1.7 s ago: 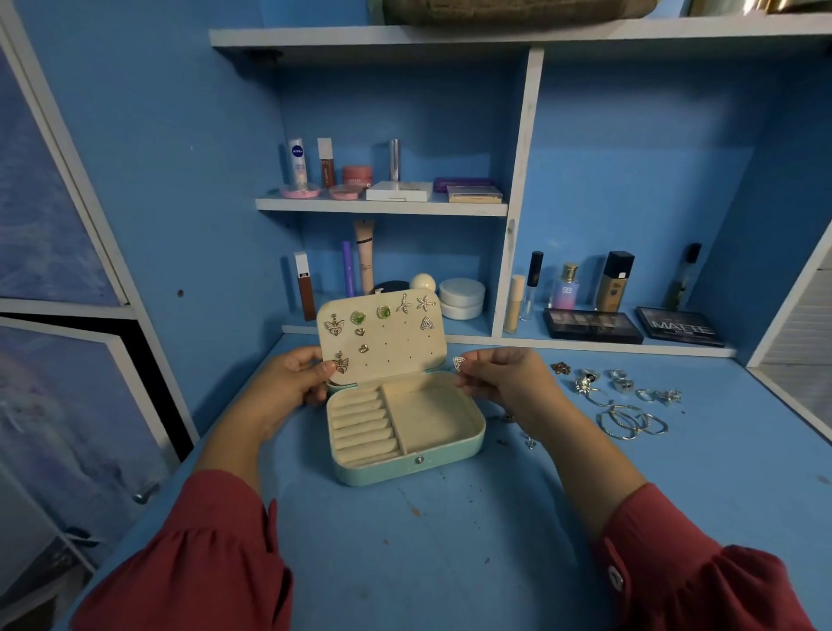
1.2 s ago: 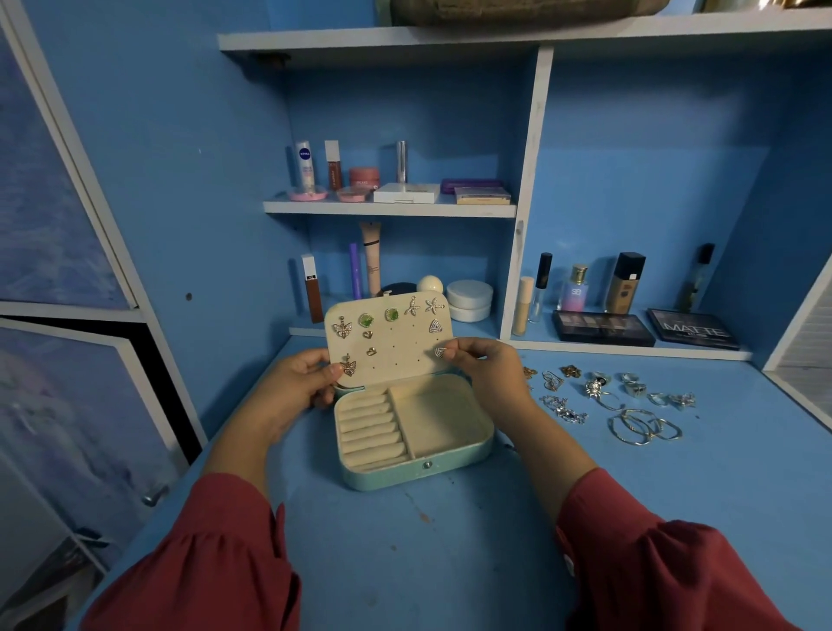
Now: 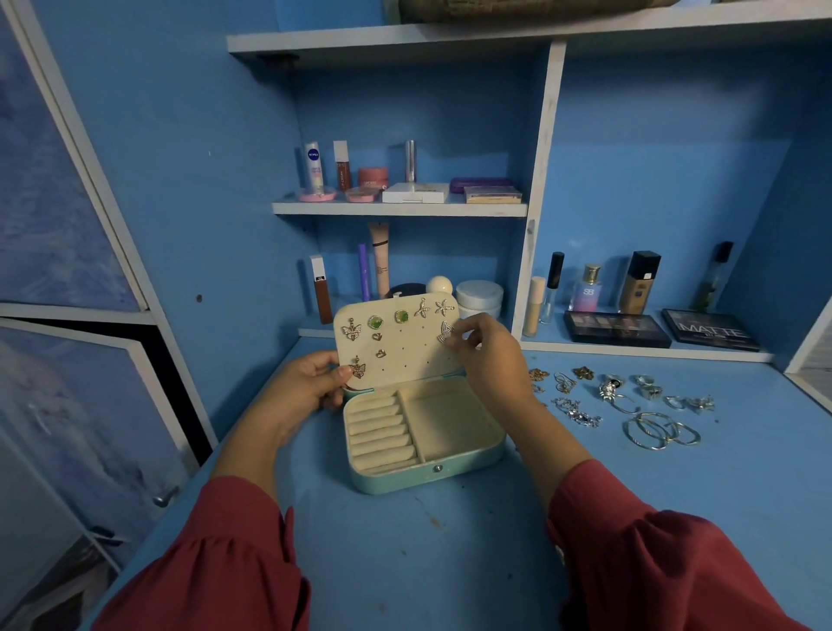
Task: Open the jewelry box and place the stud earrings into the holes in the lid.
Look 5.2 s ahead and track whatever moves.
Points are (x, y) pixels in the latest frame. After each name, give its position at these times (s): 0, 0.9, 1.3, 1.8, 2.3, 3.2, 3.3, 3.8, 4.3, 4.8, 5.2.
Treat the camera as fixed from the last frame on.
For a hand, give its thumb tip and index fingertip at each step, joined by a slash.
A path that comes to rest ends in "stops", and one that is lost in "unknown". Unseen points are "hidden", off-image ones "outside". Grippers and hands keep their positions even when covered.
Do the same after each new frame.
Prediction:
cream perforated earring flap of the jewelry box: (397, 342) (396, 342) (397, 341) (399, 344) (410, 361) (408, 396) (408, 396) (412, 395) (414, 397) (392, 397) (428, 396)
heart-shaped stud earring: (445, 340) (442, 342) (444, 345) (447, 348) (456, 357) hidden hidden hidden hidden hidden hidden
left hand: (350, 370)/(362, 362) (350, 371)/(363, 365) (350, 371)/(363, 364) (350, 376)/(361, 367) (350, 395)/(360, 386) (545, 451)/(546, 450) (541, 463)/(541, 461) (520, 474)/(528, 468) (508, 466)/(515, 458) (520, 391)/(510, 401) (457, 353)/(455, 367)
right hand: (451, 331)/(454, 325) (446, 338)/(442, 330) (444, 339)/(456, 321) (456, 334)/(451, 338) (475, 344)/(462, 353) (477, 378)/(462, 371) (478, 378)/(461, 373) (478, 377)/(462, 371) (480, 377)/(463, 372) (478, 382)/(474, 376) (477, 379)/(479, 361)

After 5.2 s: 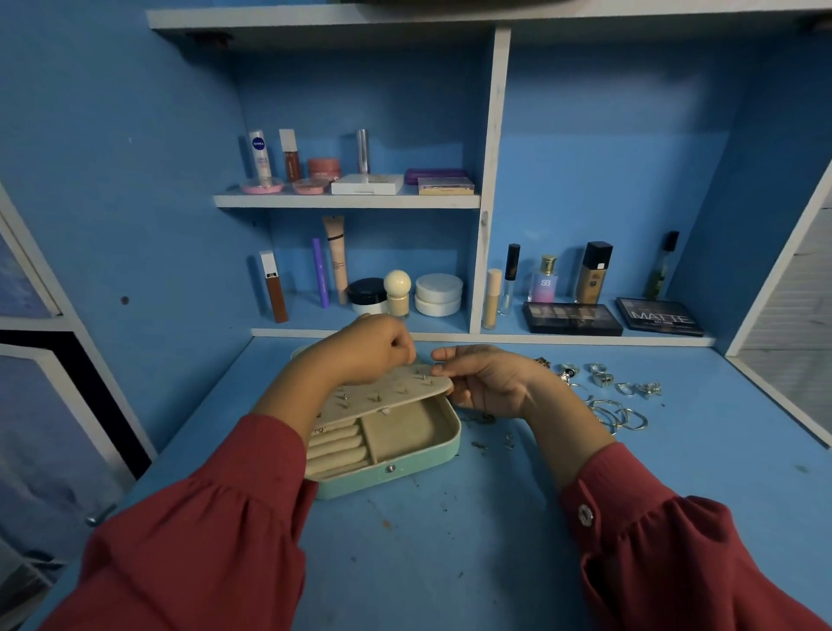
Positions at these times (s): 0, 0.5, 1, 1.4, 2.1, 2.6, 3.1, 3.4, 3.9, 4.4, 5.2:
cream perforated earring flap of the jewelry box: (383, 394) (384, 395) (387, 396) (385, 395) (388, 397) (386, 397) (364, 360) (359, 351) (353, 341) stops
small silver stud earring: (508, 440) (508, 440) (508, 440) (508, 440) (508, 440) (508, 440) (508, 440) (508, 440) (508, 440) (508, 440) (495, 383)
left hand: (412, 349)/(410, 363) (412, 356)/(418, 367) (416, 360)/(421, 372) (413, 359)/(417, 370) (418, 364)/(418, 368) (414, 359)/(416, 369) (296, 360)/(315, 355) (281, 385)/(298, 363) (290, 368)/(302, 360) (305, 377)/(308, 357) (306, 374)/(313, 350)
right hand: (433, 374)/(435, 356) (432, 374)/(434, 357) (432, 375)/(434, 357) (432, 376)/(434, 358) (434, 380)/(436, 360) (432, 374)/(432, 356) (430, 352)/(414, 354) (429, 344)/(414, 343) (430, 353)/(431, 366) (515, 417)/(509, 416) (499, 394)/(495, 398)

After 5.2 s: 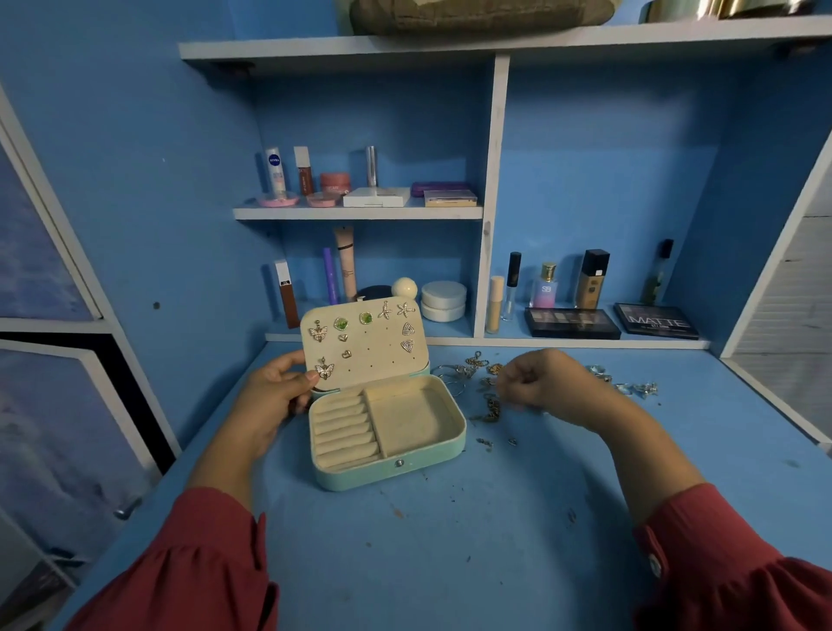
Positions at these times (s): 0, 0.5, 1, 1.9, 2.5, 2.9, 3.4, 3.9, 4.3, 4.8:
cream perforated earring flap of the jewelry box: (365, 343) (367, 344) (368, 344) (366, 344) (365, 344) (366, 345) (365, 344) (373, 357) (378, 381) (403, 387)
small silver stud earring: (498, 381) (413, 342) (393, 327) (390, 329) (388, 329) (387, 329) (389, 331) hidden hidden hidden
left hand: (319, 375)/(326, 353) (321, 373)/(327, 352) (320, 374)/(326, 353) (322, 374)/(327, 351) (322, 374)/(327, 350) (321, 374)/(327, 350) (320, 377)/(327, 353) (320, 388)/(330, 372) (311, 398)/(330, 383) (376, 343)/(385, 352)
right hand: (502, 393)/(498, 397) (416, 345)/(413, 348) (398, 328)/(395, 324) (393, 320)/(407, 303) (397, 330)/(390, 337) (390, 321)/(383, 324) (425, 297)/(414, 312) (441, 312)/(422, 331) (441, 372)/(423, 361) (445, 390)/(426, 363)

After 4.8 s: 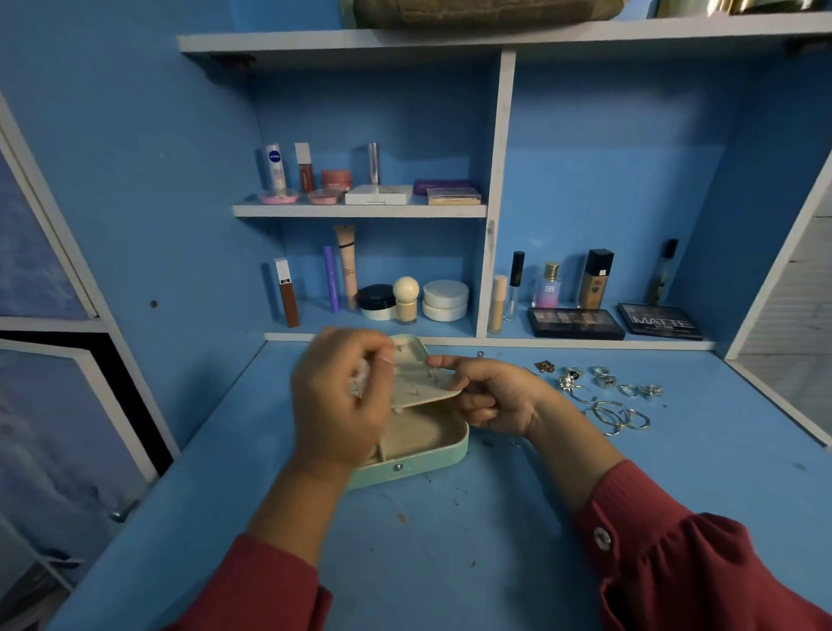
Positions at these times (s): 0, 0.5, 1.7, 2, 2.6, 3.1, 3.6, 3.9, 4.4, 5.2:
cream perforated earring flap of the jewelry box: (406, 388) (384, 397) stops
left hand: (380, 344)/(389, 353) (482, 466)/(485, 460) (477, 467)/(481, 453) (486, 465)/(485, 457) (496, 468)/(502, 470) (506, 459)/(497, 463) (488, 457)/(497, 453) (483, 464)/(493, 459) (491, 488)/(499, 473) (492, 482)/(493, 485)

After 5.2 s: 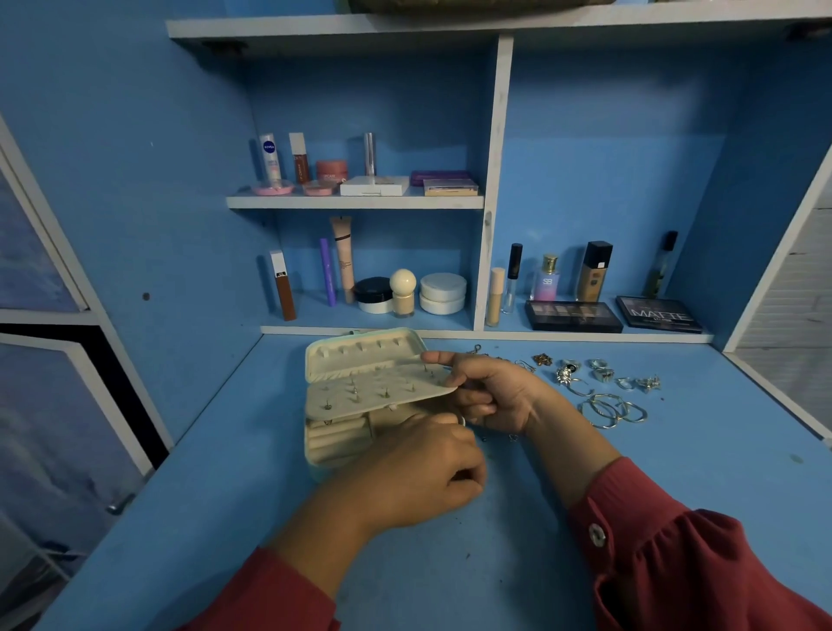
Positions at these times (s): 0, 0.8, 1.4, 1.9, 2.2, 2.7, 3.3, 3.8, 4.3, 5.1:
cream perforated earring flap of the jewelry box: (377, 392) (395, 390) (394, 395) (395, 395) (399, 395) (395, 397) (397, 397) (417, 393) (412, 394) (398, 393)
left hand: (487, 474)/(489, 478) (397, 364)/(413, 353) (406, 381)/(418, 367) (403, 373)/(416, 362) (403, 370)/(419, 361) (406, 378)/(416, 368) (402, 375)/(417, 367) (406, 370)/(420, 359) (407, 367)/(416, 370) (404, 371)/(411, 382)

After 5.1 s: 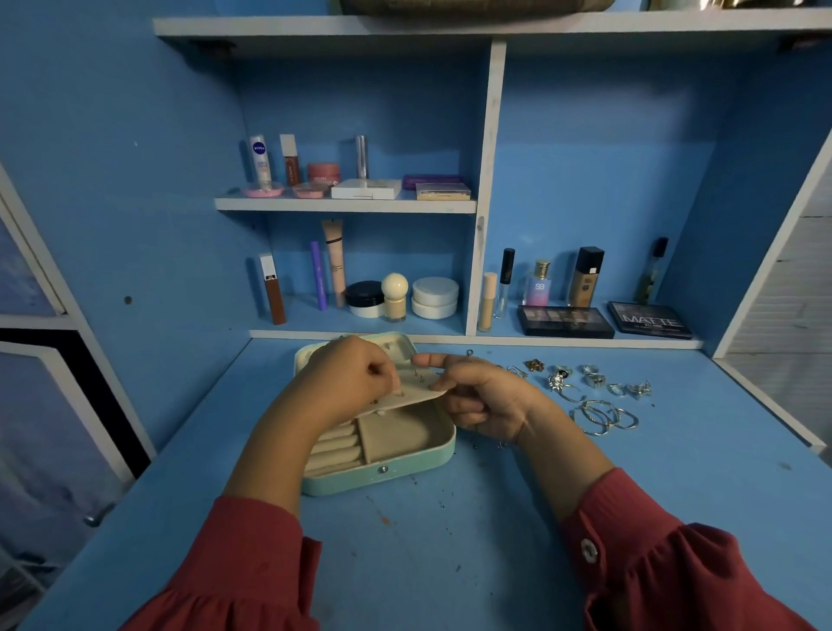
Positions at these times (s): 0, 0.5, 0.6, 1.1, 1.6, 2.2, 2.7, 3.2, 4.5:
cream perforated earring flap of the jewelry box: (389, 399) (365, 366) (365, 364) (356, 347) stops
small silver stud earring: hidden (504, 445) (504, 445) (504, 445) (501, 447) (459, 358) (449, 350) (435, 353) (379, 344)
left hand: (394, 377)/(402, 388) (285, 398)/(314, 371) (297, 401)/(316, 375) (304, 381)/(313, 371) stops
right hand: (432, 390)/(415, 363) (451, 324)/(412, 339) (457, 320)/(415, 334) (468, 380)/(462, 383) (497, 452)/(496, 441) (463, 359)/(456, 363) (454, 352)/(447, 355) (439, 349)/(434, 360) (388, 335)/(394, 334)

